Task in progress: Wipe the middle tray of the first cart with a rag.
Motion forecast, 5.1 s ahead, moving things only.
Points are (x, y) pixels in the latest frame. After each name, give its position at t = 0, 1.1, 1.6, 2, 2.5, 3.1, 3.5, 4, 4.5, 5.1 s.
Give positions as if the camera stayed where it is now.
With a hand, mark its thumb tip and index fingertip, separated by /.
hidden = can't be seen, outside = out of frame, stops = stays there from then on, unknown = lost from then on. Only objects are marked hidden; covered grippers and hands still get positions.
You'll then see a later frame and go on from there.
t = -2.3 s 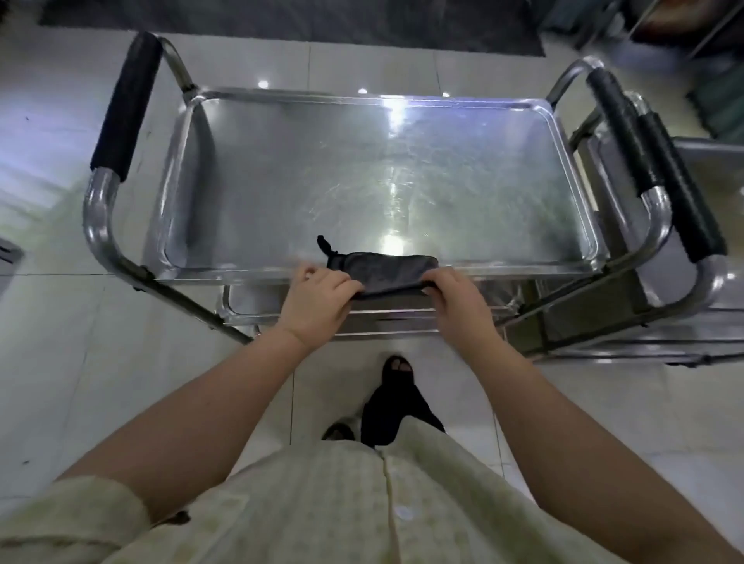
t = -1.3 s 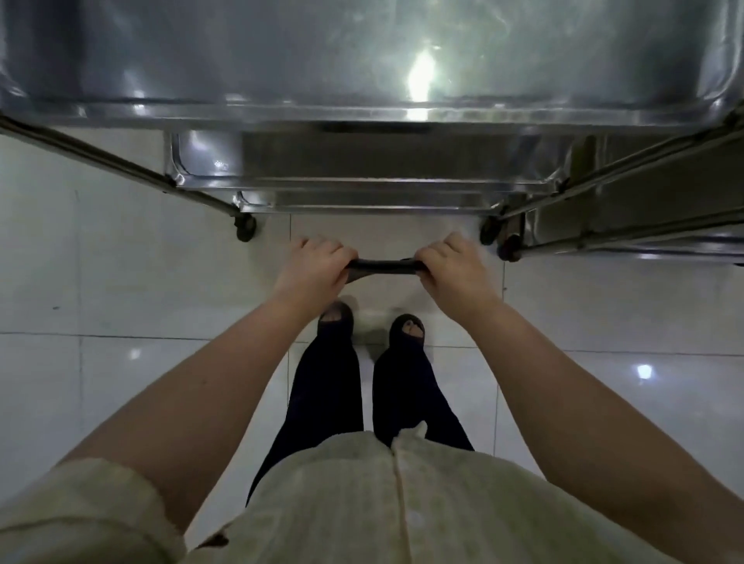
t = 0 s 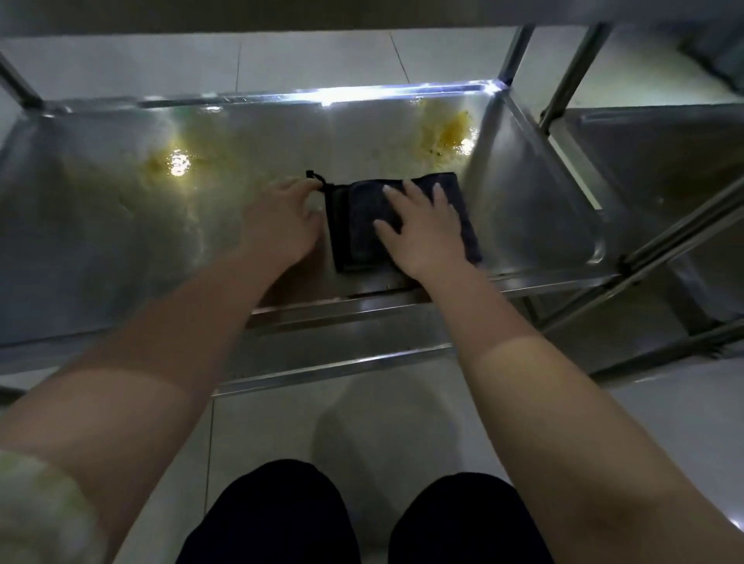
dark folded rag: (401, 223) (524, 233) (365, 247) (544, 226) (368, 194) (501, 177) (371, 155) (391, 145) (489, 138) (466, 149)
left hand: (316, 203)/(315, 179) (298, 207)/(296, 178) (293, 206)/(296, 179) (303, 207)/(300, 178) (292, 204)/(284, 166) (308, 172)/(306, 145) (296, 165)/(290, 139) stops
right hand: (380, 217)/(389, 190) (489, 238)/(511, 203) (319, 266)/(333, 215) (503, 228)/(528, 195) (335, 200)/(348, 162) (462, 173)/(488, 151) (340, 158)/(351, 126) (353, 147)/(369, 117) (456, 142)/(475, 120) (431, 147)/(454, 123)

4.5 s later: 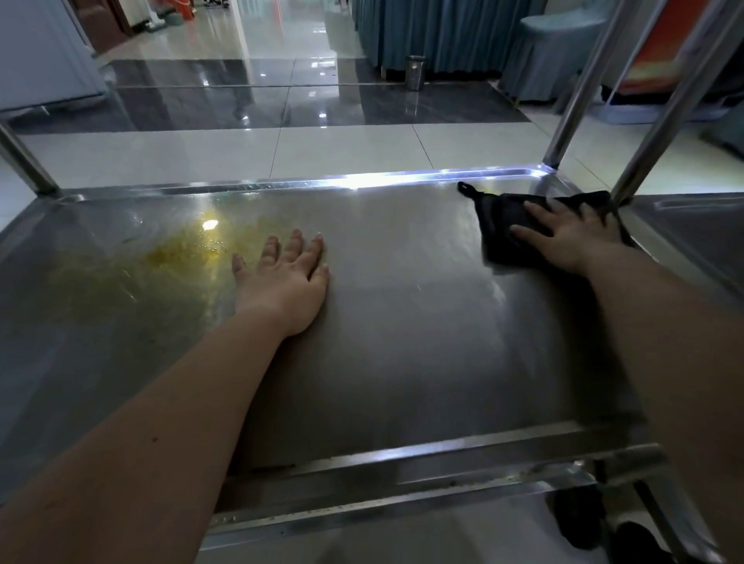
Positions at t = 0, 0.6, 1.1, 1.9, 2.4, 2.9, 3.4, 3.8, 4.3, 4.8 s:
dark folded rag: (551, 229) (525, 241) (465, 363) (418, 297) (442, 276) (523, 340) (498, 225) (514, 235) (538, 232) (577, 260)
left hand: (322, 259)/(317, 229) (321, 261)/(315, 230) (320, 262)/(314, 231) (321, 260)/(317, 229) (345, 265)/(331, 230) (392, 261)/(379, 230) (418, 265)/(402, 232) (426, 261)/(400, 227) (428, 267)/(406, 229) (426, 267)/(403, 229)
right hand: (511, 233)/(529, 209) (482, 240)/(506, 212) (433, 376)/(423, 304) (369, 297)/(386, 252) (401, 280)/(414, 239) (483, 347)/(478, 286) (465, 226)/(476, 200) (483, 238)/(490, 210) (503, 235)/(513, 207) (541, 265)/(545, 229)

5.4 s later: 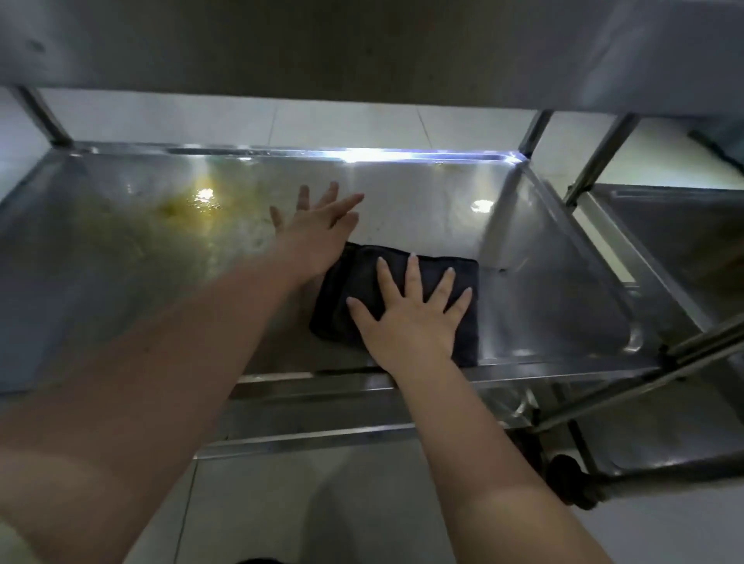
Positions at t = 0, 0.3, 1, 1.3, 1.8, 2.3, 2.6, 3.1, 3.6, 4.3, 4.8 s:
dark folded rag: (399, 302) (307, 310) (301, 263) (315, 226) (171, 250) (159, 351) (193, 249) (157, 336) (187, 225) (84, 371) (70, 252)
left hand: (354, 213)/(362, 191) (288, 246)/(292, 211) (366, 258)/(345, 219) (373, 228)/(353, 195) (241, 244)/(221, 208) (233, 348)/(221, 285) (258, 244)/(238, 207) (232, 332)/(218, 273) (251, 224)/(232, 190) (169, 384)/(151, 310) (153, 256)/(127, 212)
right hand: (350, 297)/(382, 255) (331, 254)/(345, 225) (389, 241)/(394, 218) (391, 236)/(394, 215) (376, 247)/(388, 223) (309, 245)/(316, 218) (289, 267)/(291, 233) (283, 249)/(293, 219) (282, 251)/(294, 219) (235, 256)/(252, 223) (232, 259)/(243, 227)

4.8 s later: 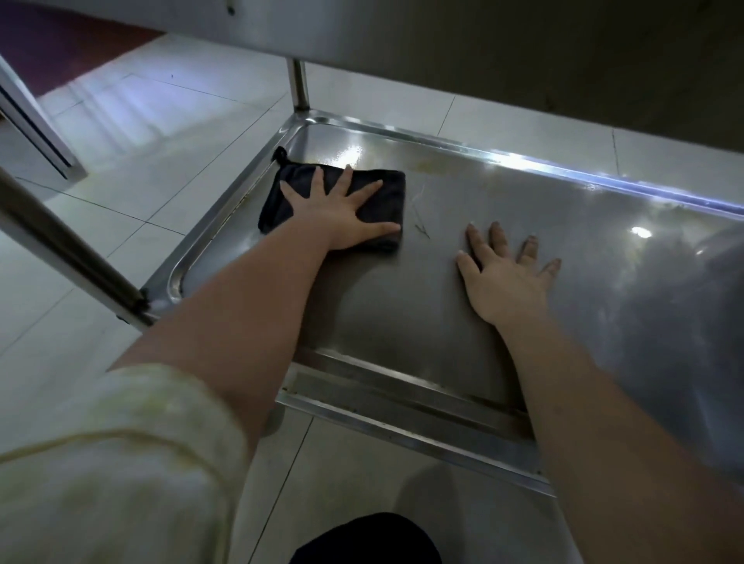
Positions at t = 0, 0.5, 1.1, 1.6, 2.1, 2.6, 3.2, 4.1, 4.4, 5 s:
dark folded rag: (335, 206) (293, 294) (305, 241) (299, 205) (268, 242) (230, 295) (310, 300) (372, 320) (236, 283) (305, 304)
left hand: (400, 229)/(380, 181) (352, 332)/(347, 261) (362, 272)/(356, 218) (351, 233)/(347, 185) (320, 276)/(320, 218) (294, 325)/(287, 258) (382, 345)/(362, 266) (451, 370)/(423, 287) (304, 317)/(287, 249) (370, 343)/(359, 267)
right hand: (461, 252)/(474, 223) (460, 251)/(473, 222) (431, 272)/(433, 233) (424, 281)/(429, 237) (426, 275)/(433, 233) (465, 299)/(474, 257) (488, 296)/(493, 260) (507, 292)/(501, 271) (484, 311)/(496, 265) (391, 239)/(401, 207)

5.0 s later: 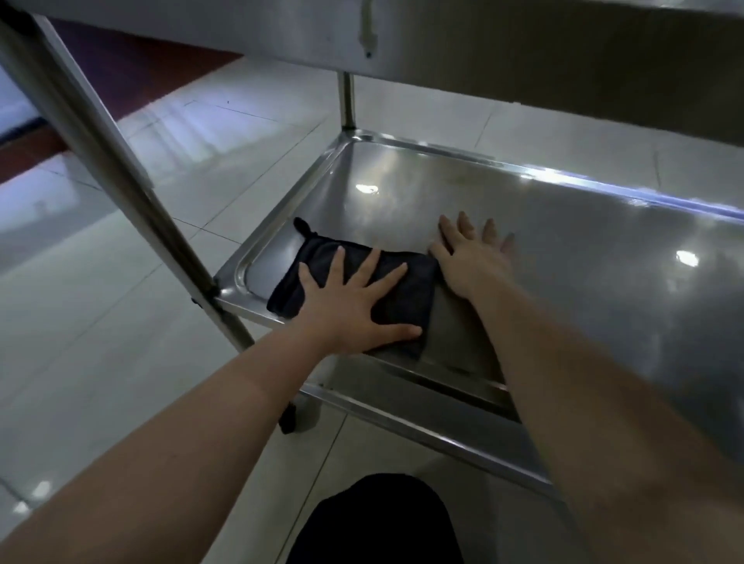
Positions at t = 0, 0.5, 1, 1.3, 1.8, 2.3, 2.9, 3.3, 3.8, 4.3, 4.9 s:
dark folded rag: (358, 293) (365, 183) (338, 254) (333, 278) (460, 214) (434, 262) (481, 253) (537, 201) (486, 244) (501, 312) (500, 311)
left hand: (416, 329)/(405, 263) (416, 201)/(401, 164) (387, 283)/(382, 229) (386, 315)/(382, 250) (521, 238)/(505, 197) (490, 304)/(483, 244) (547, 284)/(533, 234) (607, 224)/(578, 184) (550, 276)/(532, 223) (544, 358)/(536, 303) (440, 332)/(437, 324)
right hand: (434, 241)/(443, 213) (430, 240)/(439, 212) (431, 239)/(443, 212) (457, 254)/(460, 224) (522, 277)/(536, 241) (526, 268)/(541, 235) (580, 278)/(594, 246) (580, 275)/(595, 242) (580, 278)/(590, 247) (595, 298)/(589, 280) (556, 364)/(549, 364)

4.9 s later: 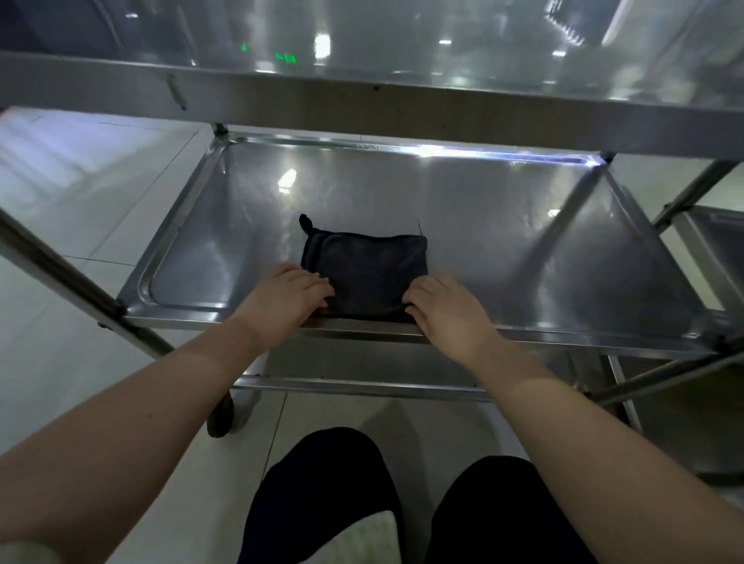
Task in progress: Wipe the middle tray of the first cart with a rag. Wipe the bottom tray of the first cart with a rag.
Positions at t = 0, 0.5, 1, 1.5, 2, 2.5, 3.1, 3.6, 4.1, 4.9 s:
dark folded rag: (365, 274) (397, 252) (580, 286) (572, 444) (537, 340) (495, 366) (501, 395) (497, 355) (489, 389) (508, 389)
left hand: (320, 302)/(321, 297) (349, 264)/(347, 241) (541, 250)/(519, 244) (547, 417)/(531, 409) (512, 347)/(506, 335) (449, 351)/(443, 327) (445, 380)/(444, 351) (445, 382)/(442, 353) (438, 358)/(438, 334) (436, 359)/(433, 334)
right hand: (411, 306)/(411, 307) (424, 268)/(428, 231) (677, 277)/(674, 260) (636, 457)/(625, 436) (571, 349)/(569, 339) (497, 365)/(502, 346) (482, 396)/(493, 368) (480, 352)/(487, 330) (471, 389)/(475, 362) (494, 392)/(498, 361)

